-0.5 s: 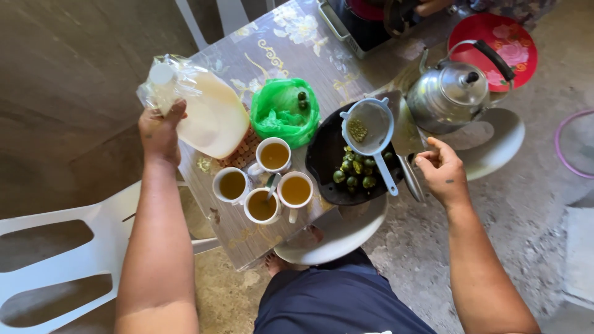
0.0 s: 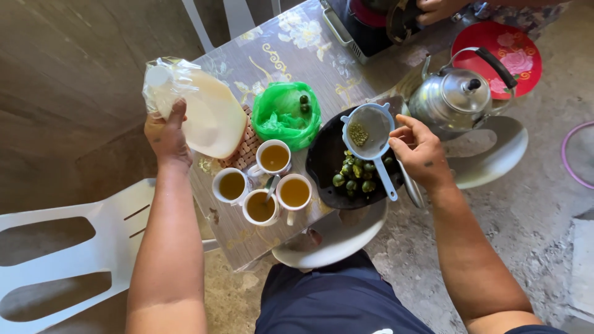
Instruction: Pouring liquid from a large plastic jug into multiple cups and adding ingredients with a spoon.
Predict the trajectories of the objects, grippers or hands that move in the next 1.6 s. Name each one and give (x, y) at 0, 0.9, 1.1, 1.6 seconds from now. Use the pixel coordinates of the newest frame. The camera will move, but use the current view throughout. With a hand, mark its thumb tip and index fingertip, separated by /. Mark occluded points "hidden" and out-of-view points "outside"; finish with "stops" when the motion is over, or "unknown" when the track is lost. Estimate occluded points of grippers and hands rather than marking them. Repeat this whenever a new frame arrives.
large white plastic jug: (200, 109) (590, 188) outside outside
left hand: (182, 101)/(172, 93) outside/(580, 157) outside outside
right hand: (394, 140)/(400, 118) outside outside unknown

